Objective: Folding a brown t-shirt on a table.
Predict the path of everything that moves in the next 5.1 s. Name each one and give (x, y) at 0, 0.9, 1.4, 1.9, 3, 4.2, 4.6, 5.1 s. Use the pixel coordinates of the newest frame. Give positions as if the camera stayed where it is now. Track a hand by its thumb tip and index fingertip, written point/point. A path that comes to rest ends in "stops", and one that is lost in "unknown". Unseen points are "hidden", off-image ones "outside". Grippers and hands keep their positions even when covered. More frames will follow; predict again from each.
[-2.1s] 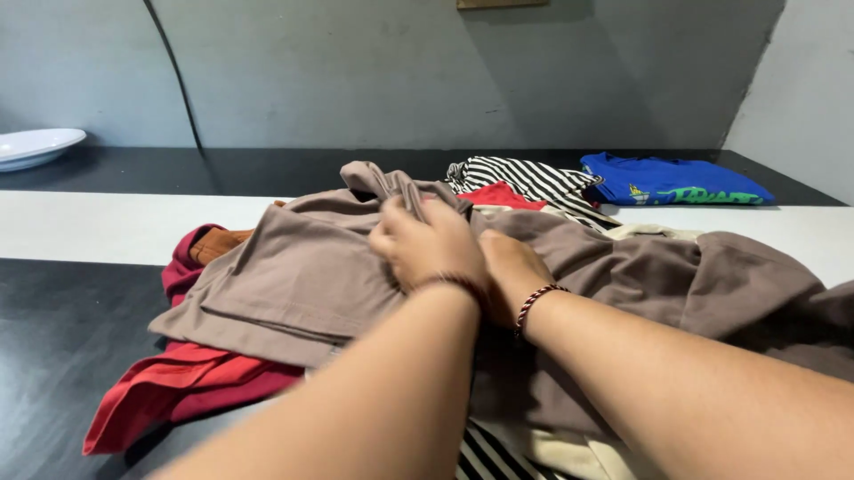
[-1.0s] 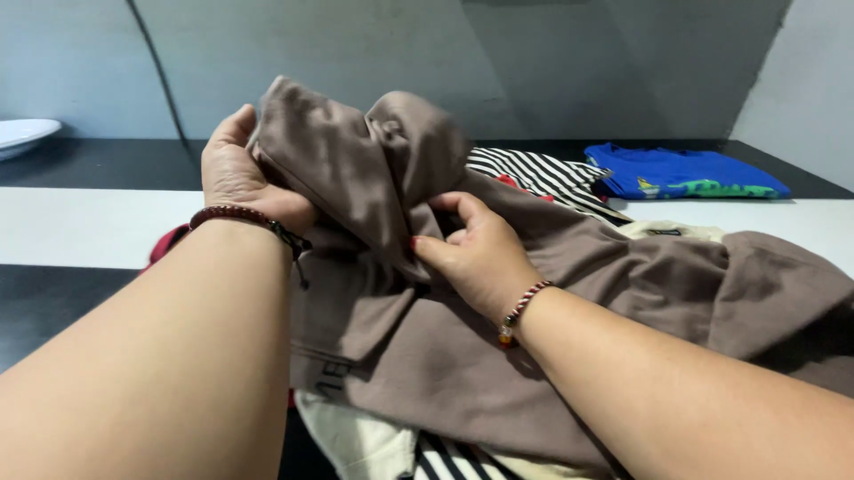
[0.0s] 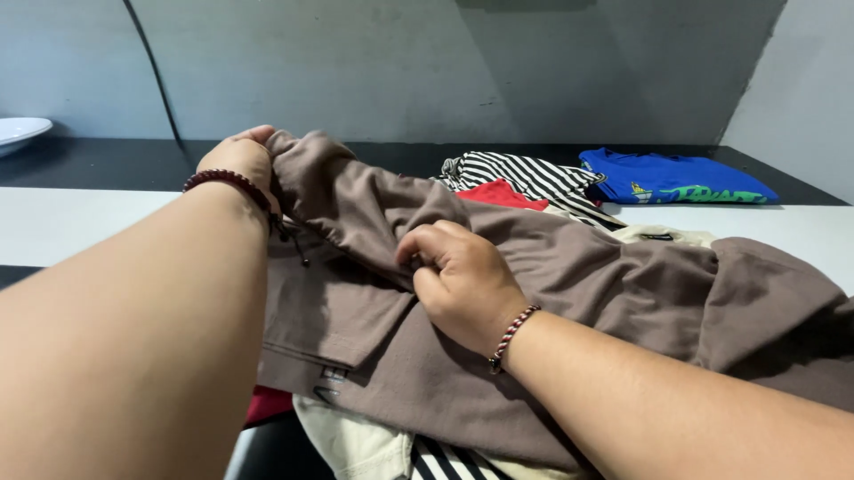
left hand: (289, 219)/(300, 216) (294, 241)/(275, 255) (326, 182)/(298, 197) (303, 178)/(286, 192) (248, 178)/(257, 194) (289, 205)/(278, 214) (243, 175)/(237, 171) (344, 267)/(328, 243)
right hand: (423, 270)/(403, 258) (411, 273)/(412, 252) (373, 324)/(374, 281) (374, 327)/(374, 279) (385, 313)/(387, 285) (379, 316)/(381, 288) (382, 318)/(384, 294) (383, 306)/(390, 286)

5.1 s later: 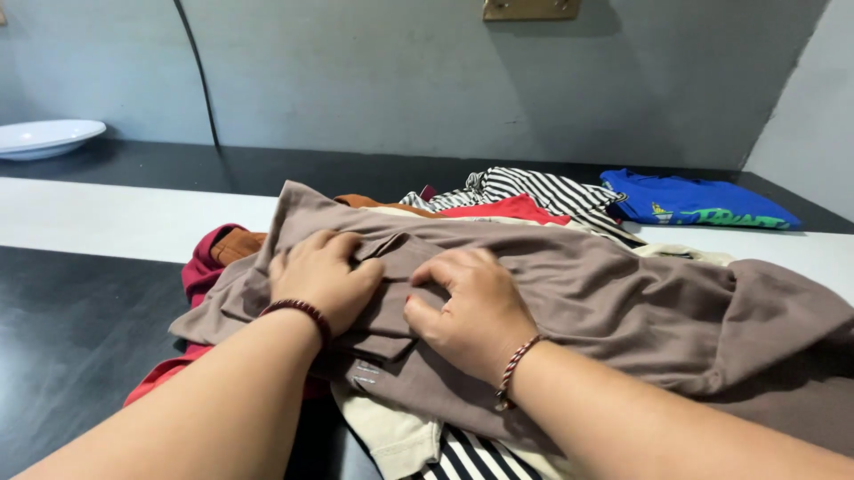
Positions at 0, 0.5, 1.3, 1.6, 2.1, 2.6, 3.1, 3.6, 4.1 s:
left hand: (375, 268)/(360, 246) (332, 260)/(296, 266) (339, 222)/(326, 231) (332, 205)/(310, 206) (362, 220)/(307, 238) (346, 217)/(320, 220) (389, 247)/(385, 244) (366, 271)/(345, 235) (395, 269)/(350, 230)
right hand: (412, 303)/(418, 286) (437, 277)/(472, 257) (460, 273)/(450, 241) (464, 254)/(459, 245) (452, 274)/(446, 268) (406, 325)/(421, 298) (416, 289)/(422, 277) (432, 293)/(437, 305) (423, 283)/(441, 291)

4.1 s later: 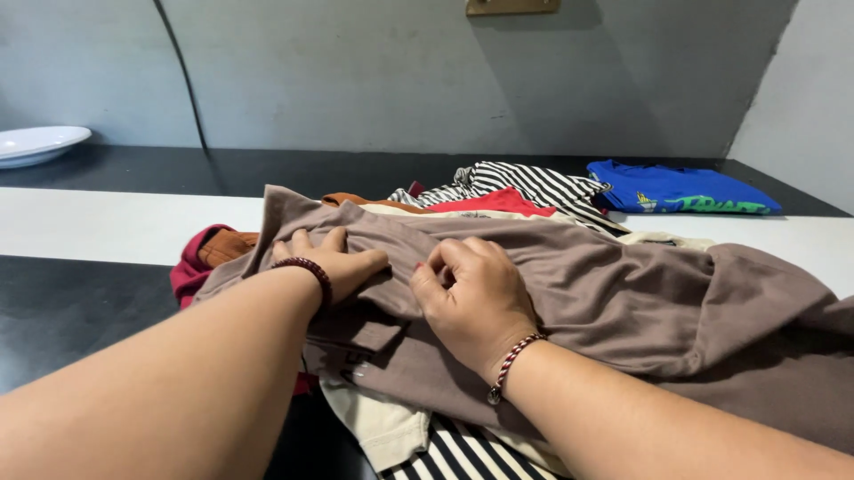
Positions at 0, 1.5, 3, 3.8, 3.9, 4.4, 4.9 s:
brown t-shirt: (560, 304) (553, 309) (523, 299) (519, 304) (528, 310) (534, 301) (538, 303)
left hand: (389, 263)/(342, 226) (299, 203)/(253, 203) (437, 255)/(401, 245) (501, 286)/(485, 261) (498, 289)/(481, 259) (495, 296)/(483, 245) (502, 298)/(477, 263)
right hand: (418, 275)/(435, 282) (370, 339)/(377, 308) (534, 299)/(532, 274) (510, 286)/(496, 272) (500, 305)/(486, 288) (545, 236)/(552, 207) (540, 228)/(548, 228)

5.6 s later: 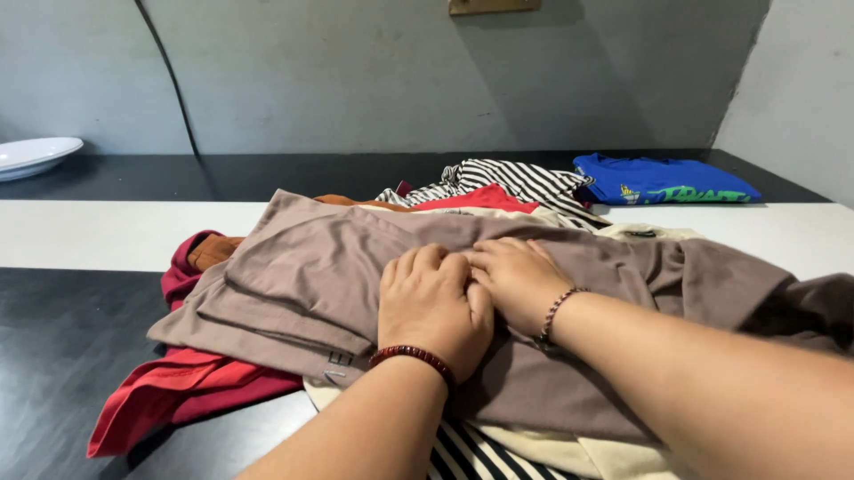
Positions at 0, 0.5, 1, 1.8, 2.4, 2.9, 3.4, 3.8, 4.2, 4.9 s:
brown t-shirt: (523, 309) (525, 306) (522, 318) (526, 308) (517, 317) (527, 316) (528, 316) (527, 311) (520, 310) (503, 305)
left hand: (479, 280)/(467, 260) (483, 297)/(473, 269) (481, 300)/(482, 285) (493, 271)/(491, 245) (499, 271)/(481, 256) (506, 264)/(490, 257) (577, 278)/(565, 257) (577, 285)/(571, 269) (573, 284)/(567, 268) (628, 297)/(585, 265)
right hand: (479, 254)/(482, 252) (486, 291)/(476, 255) (532, 327)/(527, 304) (501, 269)/(495, 241) (524, 281)/(525, 252) (529, 280)/(562, 247) (592, 296)/(582, 263) (613, 304)/(606, 280) (702, 274)/(686, 239) (732, 288)/(765, 298)

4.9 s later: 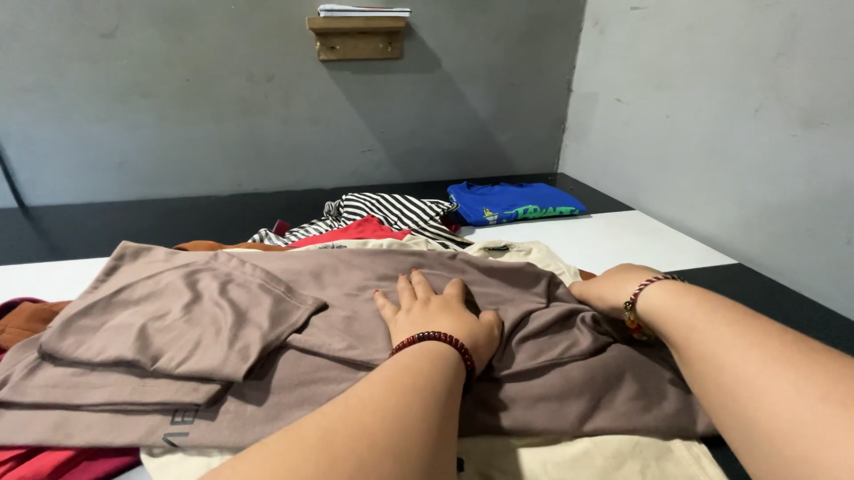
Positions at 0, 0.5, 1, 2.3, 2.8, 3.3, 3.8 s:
left hand: (487, 317)/(452, 290) (482, 311)/(457, 294) (475, 305)/(463, 296) (480, 309)/(462, 294) (483, 305)/(459, 298) (494, 320)/(458, 297) (518, 309)/(447, 276)
right hand: (576, 292)/(602, 296) (605, 307)/(623, 324) (623, 242)/(620, 267) (619, 246)/(622, 232) (629, 243)/(619, 227) (614, 307)/(624, 271) (592, 262)/(604, 270)

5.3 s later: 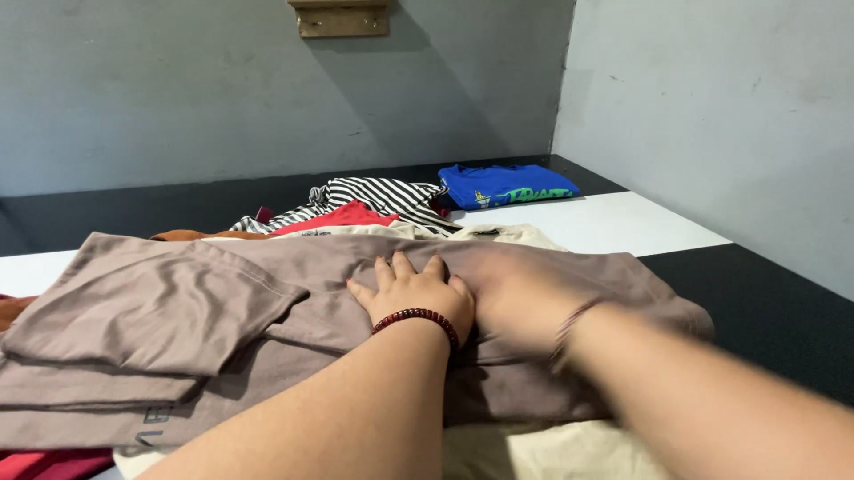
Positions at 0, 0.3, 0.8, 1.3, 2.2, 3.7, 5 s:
left hand: (457, 286)/(435, 260) (459, 296)/(428, 261) (461, 296)/(417, 260) (449, 299)/(419, 264) (478, 339)/(472, 305) (528, 338)/(491, 309) (488, 318)/(460, 293)
right hand: (492, 299)/(482, 263) (534, 308)/(556, 273) (475, 303)/(470, 268) (505, 281)/(511, 261) (498, 342)/(500, 316) (584, 309)/(592, 292) (482, 299)/(466, 284)

